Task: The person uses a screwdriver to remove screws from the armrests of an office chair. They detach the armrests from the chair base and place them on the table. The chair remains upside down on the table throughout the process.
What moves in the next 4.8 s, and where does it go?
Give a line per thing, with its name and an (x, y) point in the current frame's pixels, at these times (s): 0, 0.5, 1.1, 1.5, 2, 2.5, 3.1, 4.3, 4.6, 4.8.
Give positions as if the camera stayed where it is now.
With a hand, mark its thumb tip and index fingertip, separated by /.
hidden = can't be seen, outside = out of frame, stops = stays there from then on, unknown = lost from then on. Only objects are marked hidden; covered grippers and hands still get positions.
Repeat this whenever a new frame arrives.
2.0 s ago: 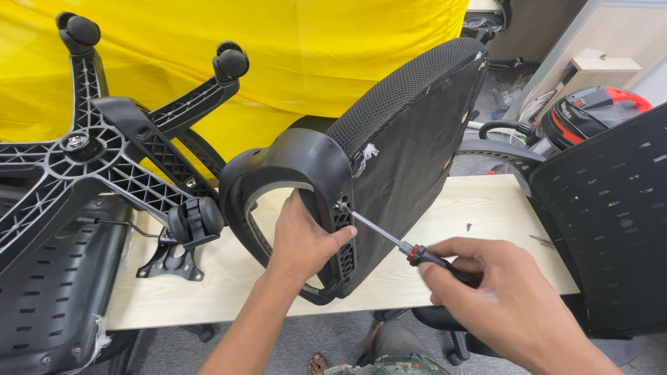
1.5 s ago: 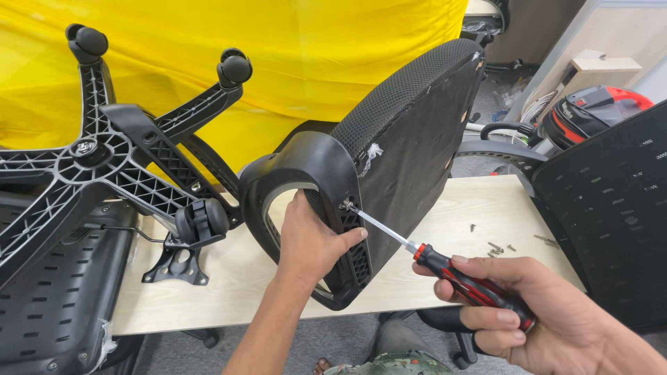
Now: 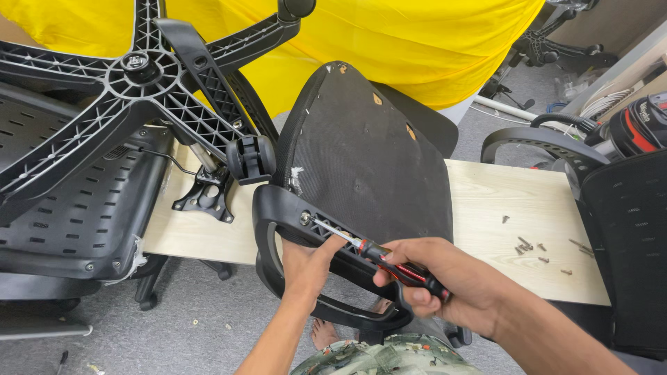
red and black screwdriver: (381, 256) (341, 253) (363, 255) (366, 246) (359, 237) (350, 231) (332, 253) (323, 277) stops
black chair seat cushion: (370, 167) (362, 182) (397, 195) (408, 219) stops
black plastic loop armrest: (328, 245) (321, 251) (359, 257) (363, 268) (369, 269) (388, 277) stops
left hand: (345, 235)/(317, 224) (327, 253)/(314, 242) (354, 259)/(352, 259) (343, 261)/(342, 268) (359, 270)/(355, 273) (323, 281)/(322, 272) (324, 260)/(320, 235) (313, 276)/(316, 270) (304, 283)/(310, 286) (305, 286)/(315, 294)
right hand: (391, 256)/(376, 262) (351, 264)/(340, 259) (371, 260)/(369, 252) (360, 254)/(359, 242) (356, 242)/(356, 228) (336, 240)/(349, 227) (338, 265)/(325, 240) (332, 290)/(335, 278) (317, 271)/(340, 277) (324, 276)/(335, 281)

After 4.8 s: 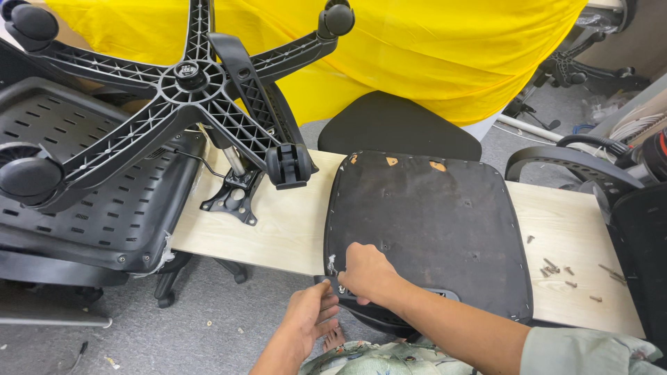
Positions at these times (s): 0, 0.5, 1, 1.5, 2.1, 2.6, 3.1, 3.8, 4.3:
left hand: (324, 283)/(332, 293) (333, 281)/(333, 289) (338, 284)/(340, 297) (340, 287)/(342, 299) (342, 289)/(345, 301) (338, 284)/(342, 296) stops
right hand: (344, 275)/(354, 281) (347, 273)/(342, 264) (334, 281)/(341, 269) (334, 278)/(353, 283) (340, 290)/(343, 280) (340, 293)/(344, 278) (337, 275)/(351, 273) (343, 299)/(337, 282) (336, 280)/(339, 268)

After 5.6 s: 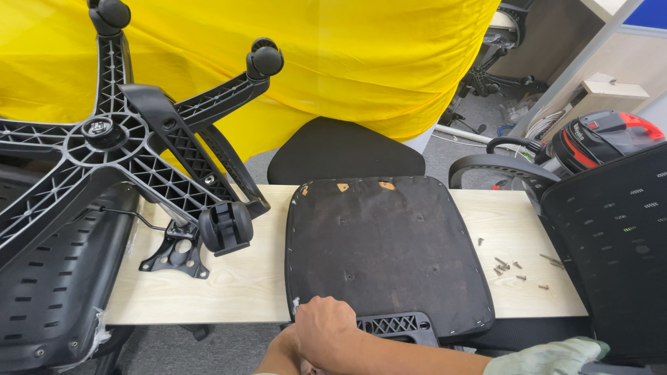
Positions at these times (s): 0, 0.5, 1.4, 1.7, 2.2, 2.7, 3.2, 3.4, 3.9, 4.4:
right hand: (309, 341)/(319, 336) (320, 348)/(315, 332) (305, 339)/(308, 328) (312, 349)/(309, 333) (305, 333)/(319, 335) (311, 351)/(307, 339) (303, 350)/(308, 327) (295, 333)/(314, 340) (317, 346)/(318, 333) (302, 339)/(308, 317)

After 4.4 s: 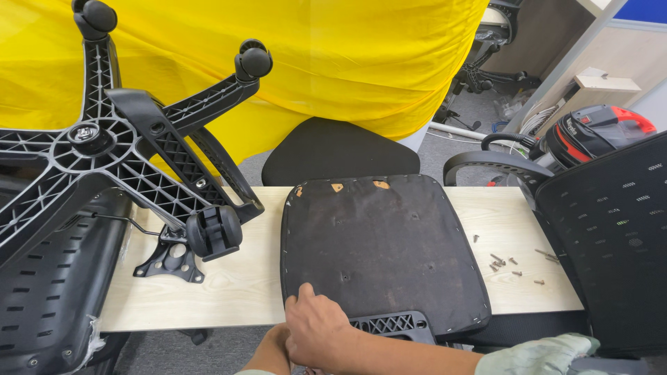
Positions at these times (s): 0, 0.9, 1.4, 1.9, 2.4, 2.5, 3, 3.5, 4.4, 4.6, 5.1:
red and black screwdriver: hidden hidden (305, 338) (309, 324) (299, 322) (298, 323) hidden hidden hidden hidden hidden
left hand: (311, 322)/(316, 329) (311, 324)/(315, 326) (309, 332)/(312, 331) (305, 340)/(308, 337) (306, 343)/(307, 338) (306, 344)/(307, 338) (308, 345)/(308, 336) (305, 343)/(306, 331) (306, 330)/(314, 322) (286, 365)/(294, 358) (285, 364)/(290, 352)
right hand: (297, 339)/(303, 317) (303, 358)/(284, 338) (310, 353)/(298, 328) (320, 348)/(291, 331) (287, 332)/(317, 324) (287, 330)/(317, 333) (305, 341)/(306, 328) (311, 345)/(309, 333) (306, 322)/(321, 325) (306, 324)/(309, 315) (298, 350)/(293, 339)

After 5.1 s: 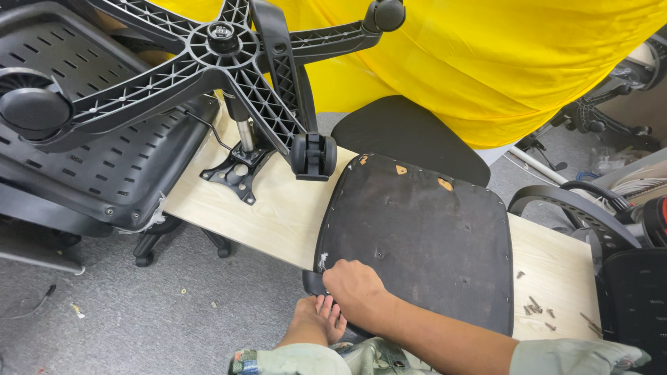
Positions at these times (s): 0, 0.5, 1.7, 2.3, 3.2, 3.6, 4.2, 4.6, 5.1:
red and black screwdriver: hidden (352, 254) (395, 290) (399, 280) (390, 283) (388, 289) (382, 280) (387, 294) (396, 291)
left hand: (310, 307)/(317, 300) (320, 269)/(322, 272) (399, 290)/(396, 272) (397, 280)/(388, 275) (386, 304)/(391, 267) (386, 301)/(396, 288) (359, 296)/(354, 273) (367, 306)/(368, 294) (364, 300)/(366, 304)
right hand: (342, 299)/(339, 287) (344, 259)/(353, 243) (399, 302)/(388, 280) (393, 290)/(385, 270) (390, 300)/(386, 270) (379, 315)/(381, 277) (380, 298)/(378, 266) (374, 308)/(374, 283) (392, 304)/(389, 279)

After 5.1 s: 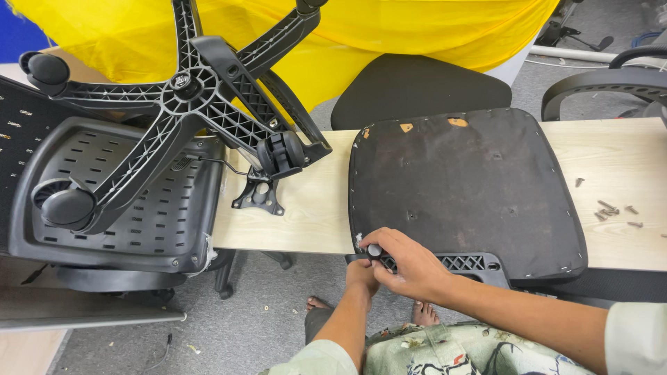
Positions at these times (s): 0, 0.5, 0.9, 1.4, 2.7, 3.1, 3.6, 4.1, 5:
red and black screwdriver: (375, 252) (380, 253) hidden hidden hidden hidden (348, 249) hidden hidden
left hand: (383, 265)/(387, 267) (383, 260)/(382, 266) (386, 271)/(370, 258) (379, 261)/(370, 263) (372, 258)/(362, 258) (376, 253)/(368, 251) (373, 259)/(362, 259) (375, 264)/(359, 262) (371, 260)/(362, 260)
right hand: (374, 266)/(366, 244) (371, 261)/(382, 250) (374, 264)/(385, 261) (371, 265)/(376, 254) (347, 250)/(352, 239) (352, 252)/(351, 232) (352, 261)/(343, 240) (343, 268)/(346, 252) (348, 268)/(356, 262)

